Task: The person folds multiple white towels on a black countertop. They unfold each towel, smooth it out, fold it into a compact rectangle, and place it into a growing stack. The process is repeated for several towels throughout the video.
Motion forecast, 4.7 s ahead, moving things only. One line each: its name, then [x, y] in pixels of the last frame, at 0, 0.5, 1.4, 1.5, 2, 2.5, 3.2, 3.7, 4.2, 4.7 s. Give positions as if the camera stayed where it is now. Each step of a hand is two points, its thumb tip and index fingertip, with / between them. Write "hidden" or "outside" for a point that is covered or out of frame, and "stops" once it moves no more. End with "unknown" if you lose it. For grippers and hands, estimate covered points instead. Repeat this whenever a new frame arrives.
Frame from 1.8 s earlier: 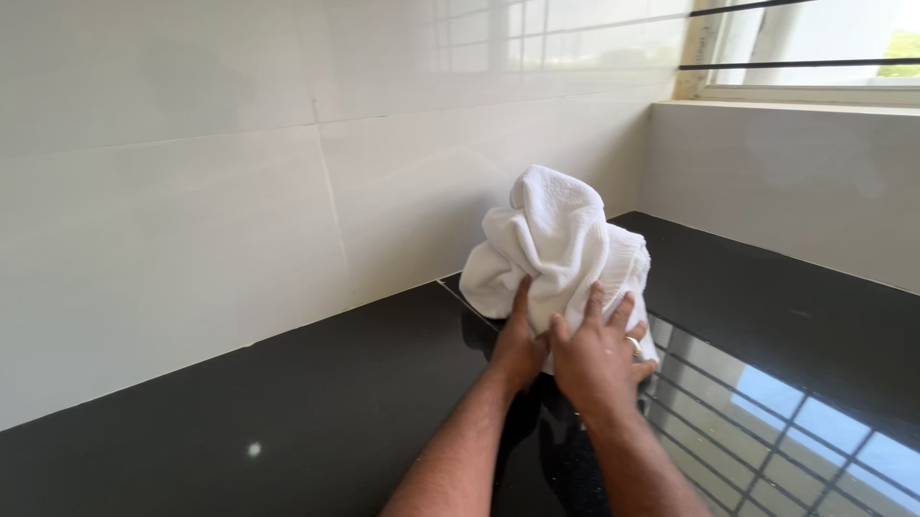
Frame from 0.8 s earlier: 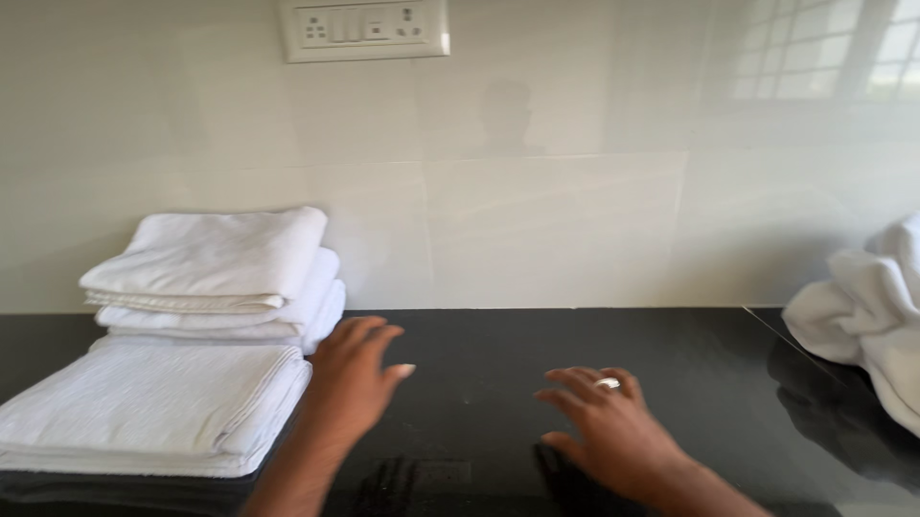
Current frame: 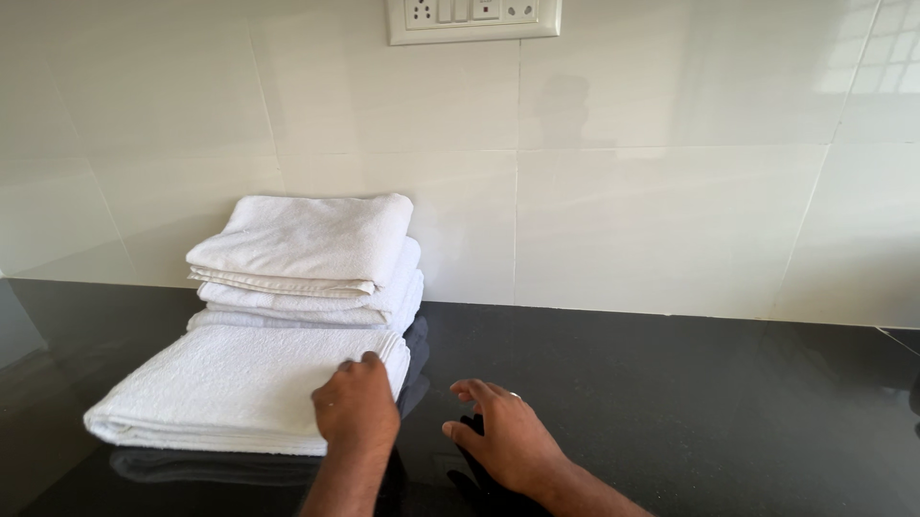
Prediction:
white towel with yellow tag: [247, 388] [444, 393] [455, 389] [463, 386] [541, 369] [612, 421] stops
left hand: [384, 405]/[366, 379] [512, 360]/[501, 343] [467, 357]/[456, 346] [453, 345]/[445, 339] [397, 327]/[389, 309] [452, 370]/[427, 325] [476, 416]/[473, 397] [483, 436]/[470, 417] [482, 391]/[470, 368] [532, 431]/[549, 371]
right hand: [447, 431]/[461, 393] [564, 357]/[562, 355] [507, 403]/[533, 349] [509, 467]/[511, 395] [695, 424]/[721, 401] [736, 450]/[732, 409] [765, 416]/[760, 403] [775, 410]/[779, 419] [725, 386]/[764, 317] [699, 443]/[692, 425]

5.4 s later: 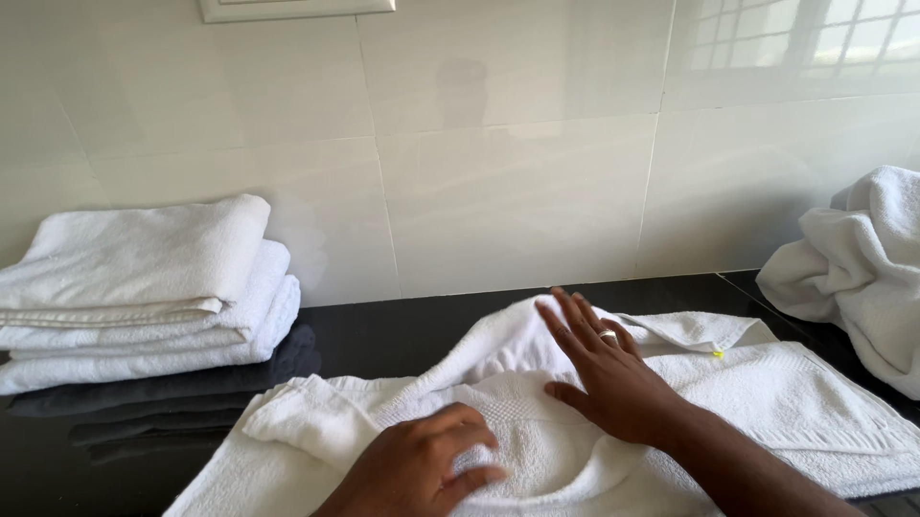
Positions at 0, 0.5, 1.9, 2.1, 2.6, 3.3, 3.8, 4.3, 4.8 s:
white towel with yellow tag: [532, 416] [536, 410] [505, 300] [504, 298] [492, 267] [486, 271] [484, 245] [521, 294] [515, 386]
left hand: [500, 474]/[484, 451] [432, 437]/[436, 408] [456, 120]/[440, 112] [435, 16]/outside [395, 46]/[409, 55] [483, 156]/[462, 87] [325, 72]/[316, 51] [318, 219]/[320, 217] [430, 435]/[424, 347]
right hand: [534, 383]/[529, 302] [560, 439]/[538, 402] [568, 121]/[577, 119] [506, 197]/[528, 157] [563, 148]/[550, 164] [517, 386]/[505, 328] [690, 235]/[654, 233] [833, 93]/[746, 113] [545, 364]/[529, 279]

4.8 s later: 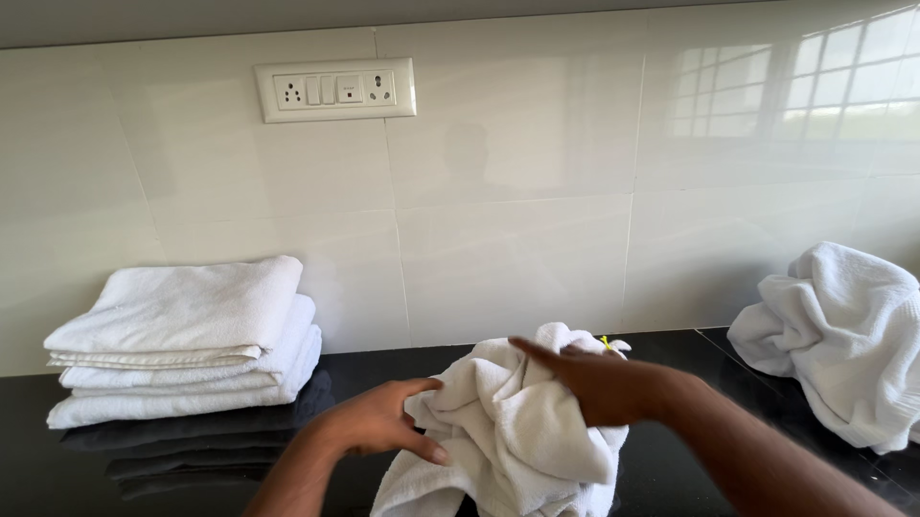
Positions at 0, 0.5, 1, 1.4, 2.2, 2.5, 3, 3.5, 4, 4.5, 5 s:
white towel with yellow tag: [510, 424] [517, 427] [544, 423] [579, 389] [546, 392] [540, 392] [537, 390] [535, 383] [643, 359] [759, 347] [783, 325]
left hand: [436, 466]/[431, 391] [371, 487]/[361, 422] [480, 408]/[480, 396] [548, 405]/[519, 369] [477, 393]/[432, 381] [441, 380]/[456, 407] [501, 399]/[445, 383] [509, 398]/[457, 381] [648, 413]/[580, 363] [774, 407]/[703, 352] [805, 382]/[731, 338]
right hand: [533, 400]/[521, 331] [625, 427]/[610, 377] [624, 420]/[642, 356] [582, 414]/[586, 356] [616, 387]/[622, 351] [606, 390]/[631, 369] [596, 398]/[621, 376] [591, 404]/[619, 376] [685, 370]/[720, 349] [793, 376]/[861, 339] [791, 362]/[853, 327]

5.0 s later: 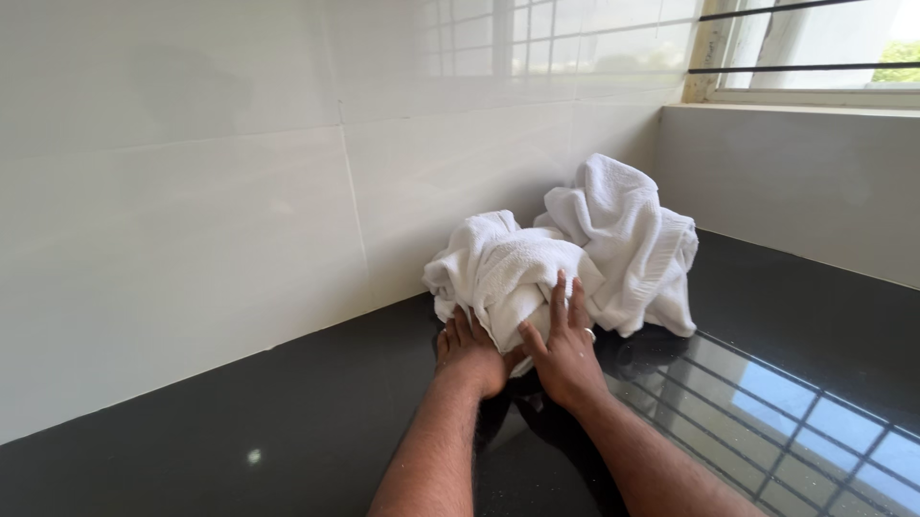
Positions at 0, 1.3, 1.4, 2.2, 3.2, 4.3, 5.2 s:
white towel with yellow tag: [510, 284] [481, 304] stops
left hand: [534, 342]/[472, 305] [380, 415]/[325, 381] [284, 478]/[229, 442] unknown
right hand: [520, 324]/[565, 273] [398, 429]/[375, 372] [359, 456]/[336, 398] outside outside [214, 425]/[240, 437] outside/[144, 512]

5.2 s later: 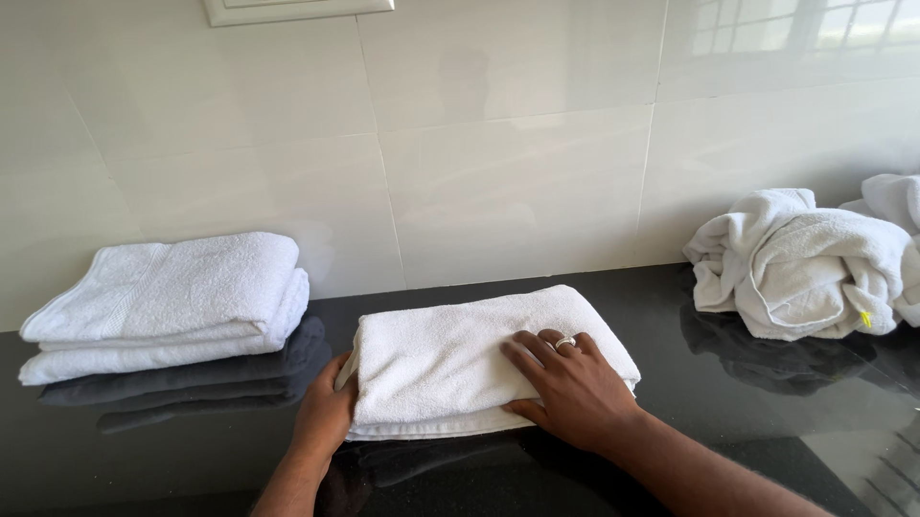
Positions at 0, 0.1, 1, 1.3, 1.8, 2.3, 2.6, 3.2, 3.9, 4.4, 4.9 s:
off-white towel: [486, 359] [487, 363] [500, 369] [481, 389] [584, 357] [585, 355] [539, 374] [525, 375] [520, 413] [513, 420] [509, 418]
left hand: [364, 370]/[356, 361] [361, 372]/[353, 361] [362, 367]/[343, 334] [389, 362]/[383, 374] [430, 422]/[423, 368] [361, 392]/[362, 386] [349, 435]/[343, 388] [422, 397]/[417, 404] [374, 383]/[376, 405] [419, 378]/[419, 358] [440, 392]/[430, 382]
right hand: [506, 412]/[506, 346] [509, 407]/[507, 343] [630, 313]/[618, 287] [575, 387]/[520, 358] [645, 288]/[645, 285] [660, 301]/[681, 303] [798, 312]/[865, 319] [563, 368]/[583, 326] [666, 362]/[661, 341] [644, 400]/[624, 338] [663, 436]/[618, 361]

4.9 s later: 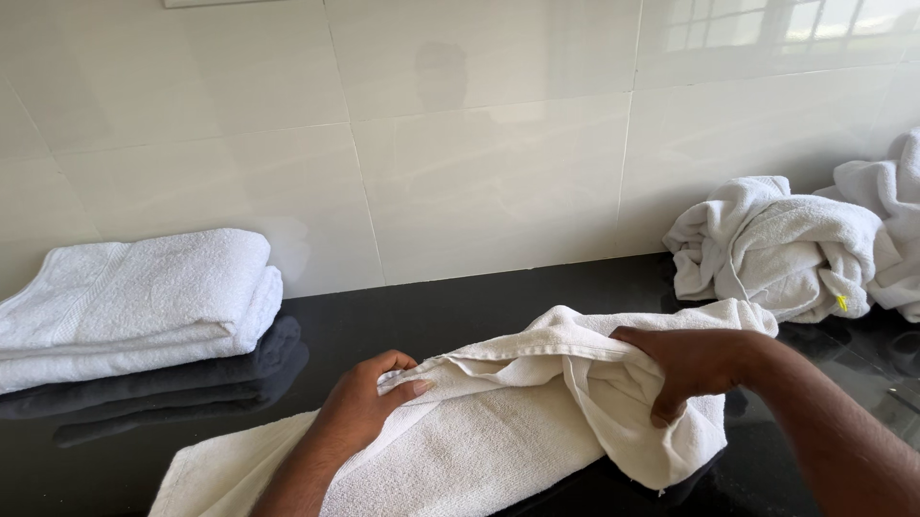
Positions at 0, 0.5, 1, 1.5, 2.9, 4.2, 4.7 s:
off-white towel: [496, 409] [474, 405] [472, 409] [465, 407] [482, 370] [504, 404] [511, 396]
left hand: [426, 385]/[416, 375] [420, 368]/[413, 369] [418, 356]/[422, 366] [417, 391]/[419, 379] [422, 379]/[382, 337] [429, 386]/[418, 375] [452, 386]/[440, 378]
right hand: [648, 423]/[603, 350] [554, 343]/[544, 311] [504, 392]/[499, 376] [519, 395]/[502, 367] [580, 369]/[568, 288] [616, 351]/[608, 348] [563, 349]/[568, 343]

